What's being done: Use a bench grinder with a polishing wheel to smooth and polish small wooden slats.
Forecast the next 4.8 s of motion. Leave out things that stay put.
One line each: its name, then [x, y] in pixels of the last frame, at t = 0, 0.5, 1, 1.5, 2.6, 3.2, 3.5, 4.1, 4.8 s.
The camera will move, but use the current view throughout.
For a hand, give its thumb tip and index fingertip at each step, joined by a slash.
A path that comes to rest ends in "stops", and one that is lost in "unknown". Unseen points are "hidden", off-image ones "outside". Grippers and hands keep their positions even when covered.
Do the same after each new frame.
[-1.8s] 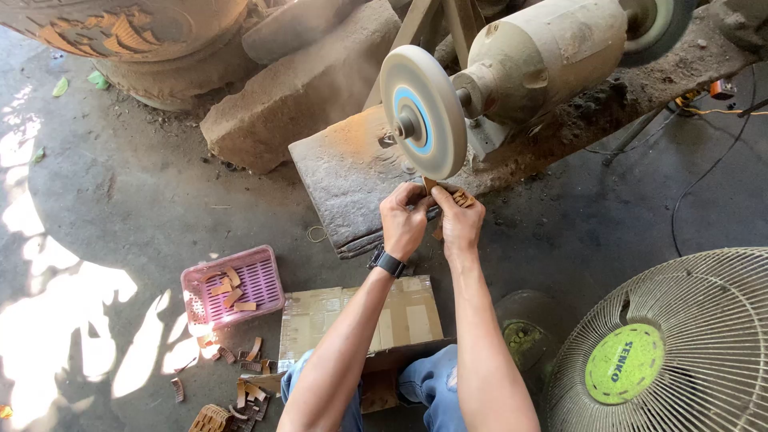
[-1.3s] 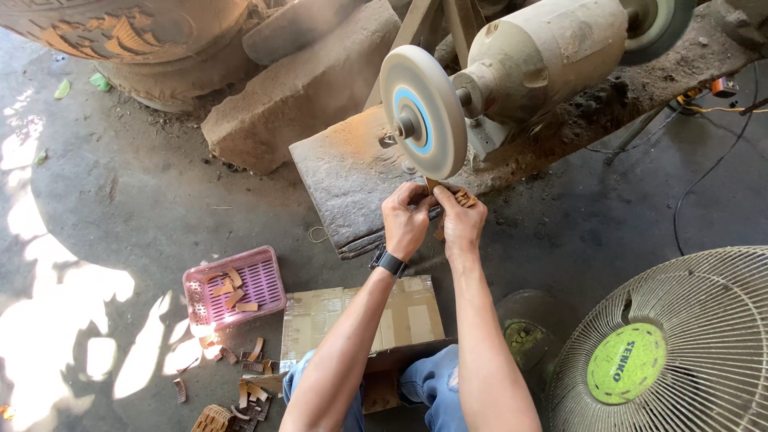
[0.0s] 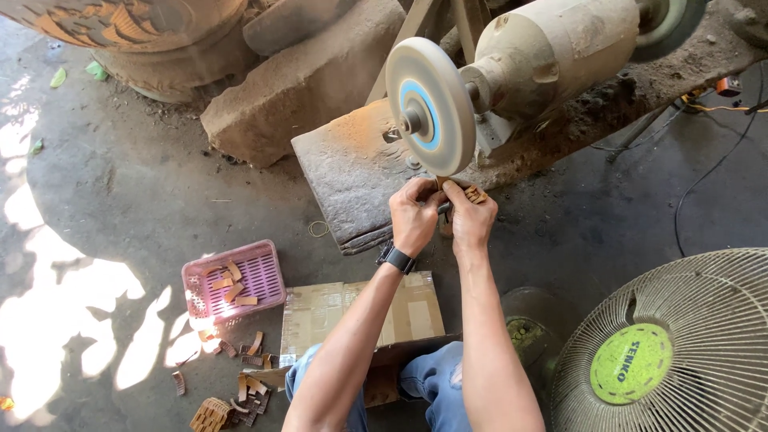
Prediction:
small curved wooden slat: [442, 182] [422, 190] [436, 177] [438, 170] [432, 176] [429, 174] [432, 176] [422, 186] [428, 172]
bunch of polished wooden slats: [475, 194] [445, 206] [465, 193] [467, 180] [463, 179] [452, 182] [463, 180] [449, 195] [461, 183]
left hand: [441, 193]/[436, 185] [417, 204]/[414, 200] [424, 186]/[424, 189] [436, 175]/[437, 175] [432, 183]/[423, 185] [423, 186]/[417, 190] [433, 181]/[427, 183] [421, 191]/[419, 183] [423, 176]/[421, 181]
right hand: [448, 182]/[448, 181] [420, 193]/[423, 199] [443, 177]/[444, 182] [456, 165]/[459, 161] [442, 182]/[441, 171] [432, 185]/[433, 182] [442, 178]/[441, 173] [428, 194]/[428, 187] [444, 172]/[444, 171]

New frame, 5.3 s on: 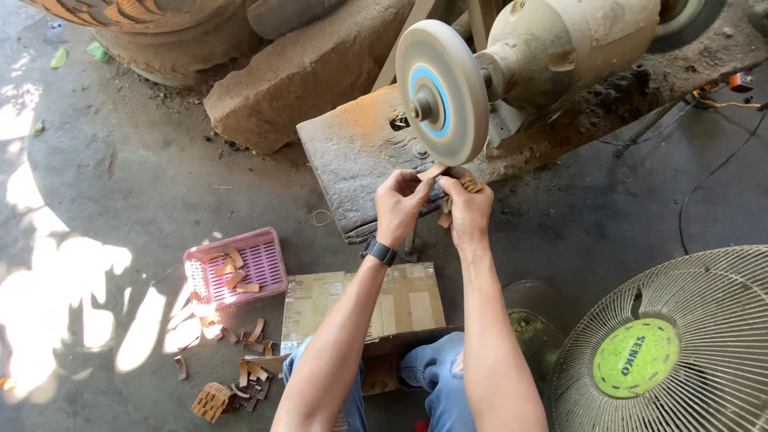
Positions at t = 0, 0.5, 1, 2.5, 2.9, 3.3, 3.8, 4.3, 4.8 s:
bunch of polished wooden slats: [469, 182] [475, 186] [466, 196] [173, 236] [175, 267] [114, 303] stops
bunch of rough wooden slats: hidden hidden hidden hidden hidden [251, 329] [251, 329] [255, 333] [232, 335]
left hand: [430, 180]/[423, 178] [437, 176]/[430, 178] [433, 183]/[425, 186] [251, 249]/[269, 243] [246, 261]/[264, 257] [263, 300]/[262, 303] [287, 344]/[279, 339] [302, 342]/[290, 341] [283, 340]/[276, 342]
right hand: [444, 177]/[444, 172] [446, 177]/[446, 165] [443, 182]/[442, 177] [244, 233]/[262, 227] [277, 254]/[283, 235] [275, 267]/[278, 252] [243, 298]/[243, 280] [241, 301]/[240, 285] [252, 296]/[251, 281]

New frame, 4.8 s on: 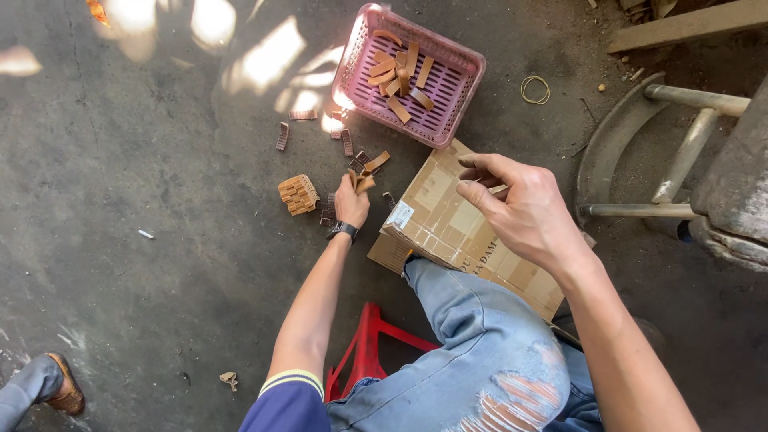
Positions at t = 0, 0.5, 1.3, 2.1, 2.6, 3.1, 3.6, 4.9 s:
bunch of rough wooden slats: [361, 181] [367, 159] [333, 154] [386, 175] [405, 312] [376, 313] [669, 280] outside
small curved wooden slat: [377, 161] [377, 161] [377, 161] [377, 161] [377, 161] [364, 159] [352, 157] hidden
left hand: [364, 185]/[356, 182] [359, 173]/[361, 162] [359, 166]/[359, 157] [291, 141]/[294, 143] [363, 203]/[367, 198] [351, 187]/[345, 171] [352, 150]/[347, 146] [743, 194]/outside
right hand: [461, 188]/[463, 161] [461, 183]/[462, 160] [424, 199]/[435, 170] [414, 140]/[414, 124] [433, 257]/[434, 219] [411, 264]/[412, 224] [614, 224]/[642, 176] outside

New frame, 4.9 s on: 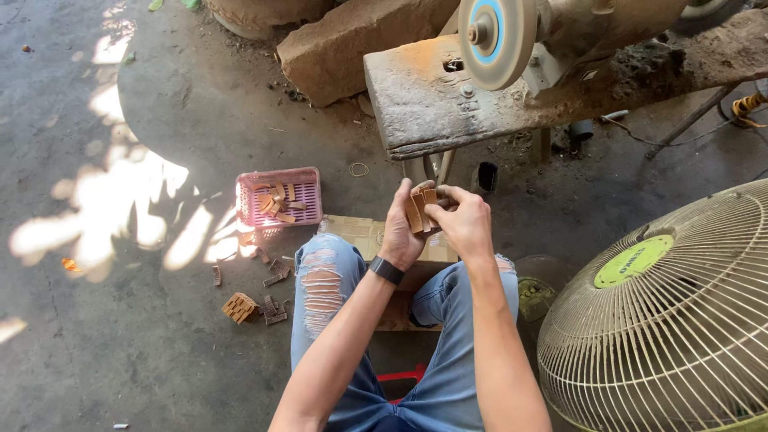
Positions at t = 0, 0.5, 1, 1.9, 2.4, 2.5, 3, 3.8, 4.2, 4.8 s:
bunch of rough wooden slats: [420, 210] [425, 202] [484, 185] [489, 191] [485, 188] [484, 189] [485, 190] [489, 190] stops
small curved wooden slat: hidden [495, 192] [505, 174] [507, 174] [501, 171] [501, 171] [503, 173] [504, 174] stops
left hand: [397, 180]/[430, 181] [431, 180]/[436, 177] [505, 192]/[501, 180] [505, 190]/[504, 180] [500, 188]/[499, 179] [500, 188]/[499, 179] [500, 190]/[499, 182] [504, 190]/[502, 184] stops
right hand: [429, 206]/[436, 190] [504, 180]/[503, 181] [511, 175]/[513, 168] [510, 177]/[508, 170] [505, 174]/[501, 168] [505, 174]/[501, 169] [506, 175]/[502, 171] [508, 177]/[505, 172] stops

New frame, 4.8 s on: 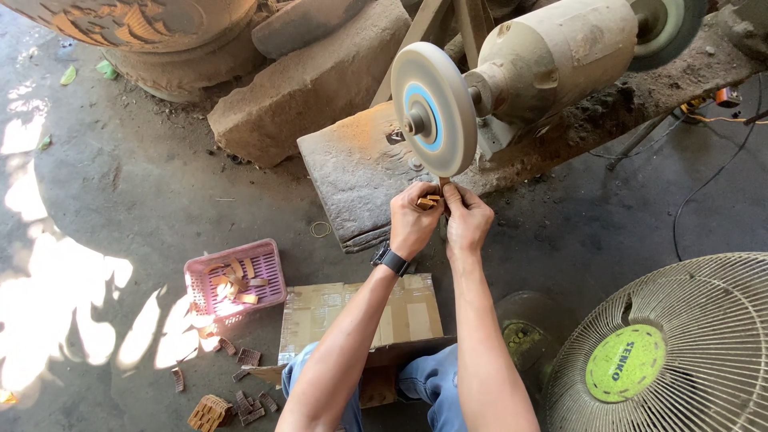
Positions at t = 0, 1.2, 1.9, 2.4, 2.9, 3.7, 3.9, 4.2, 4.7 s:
bunch of rough wooden slats: [428, 202] [417, 206] [406, 203] [418, 199] [383, 202] [405, 198] [410, 194] [402, 196] [412, 194]
small curved wooden slat: [444, 184] [430, 183] [438, 189] [454, 189] [411, 183] [433, 188] [439, 188] [432, 182] [439, 187]
left hand: [442, 199]/[439, 192] [427, 204]/[423, 195] [428, 198]/[426, 196] [444, 190]/[445, 194] [402, 192]/[395, 184] [430, 193]/[424, 199] [436, 187]/[432, 194] [427, 193]/[420, 199] [437, 192]/[429, 197]
right hand: [449, 186]/[447, 182] [431, 188]/[430, 184] [446, 191]/[445, 189] [464, 186]/[465, 185] [421, 184]/[416, 182] [444, 196]/[440, 178] [446, 191]/[444, 173] [441, 195]/[439, 175] [451, 195]/[448, 176]

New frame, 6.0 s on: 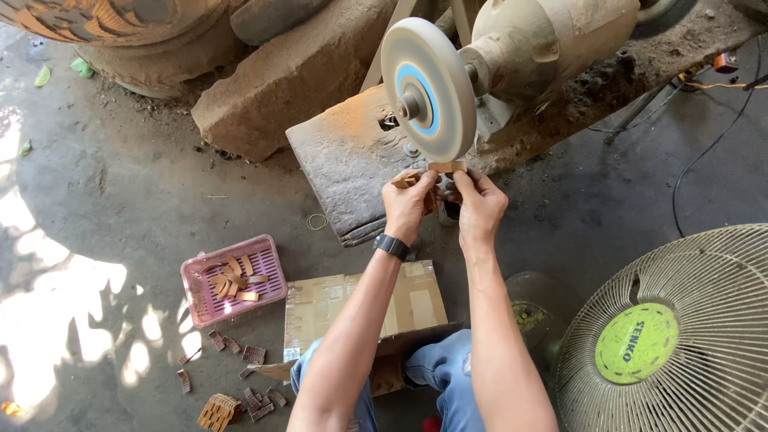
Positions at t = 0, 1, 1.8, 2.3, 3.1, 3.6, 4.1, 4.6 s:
bunch of rough wooden slats: [408, 181] [397, 182] [395, 187] [399, 188] [406, 209] [397, 188] [415, 189] [406, 190]
small curved wooden slat: [446, 167] [426, 170] [423, 176] [430, 173] [444, 195] [464, 187] [469, 188] [456, 188]
left hand: [432, 171]/[434, 177] [423, 176]/[416, 183] [421, 184]/[413, 188] [425, 185]/[415, 192] [412, 179]/[422, 197] [427, 181]/[424, 188] [439, 188]/[433, 183] [428, 186]/[422, 185]
right hand: [457, 172]/[455, 164] [439, 174]/[434, 162] [434, 183]/[430, 166] [439, 185]/[434, 169] [419, 193]/[418, 192] [444, 176]/[439, 183] [445, 175]/[441, 171] [434, 174]/[432, 169]

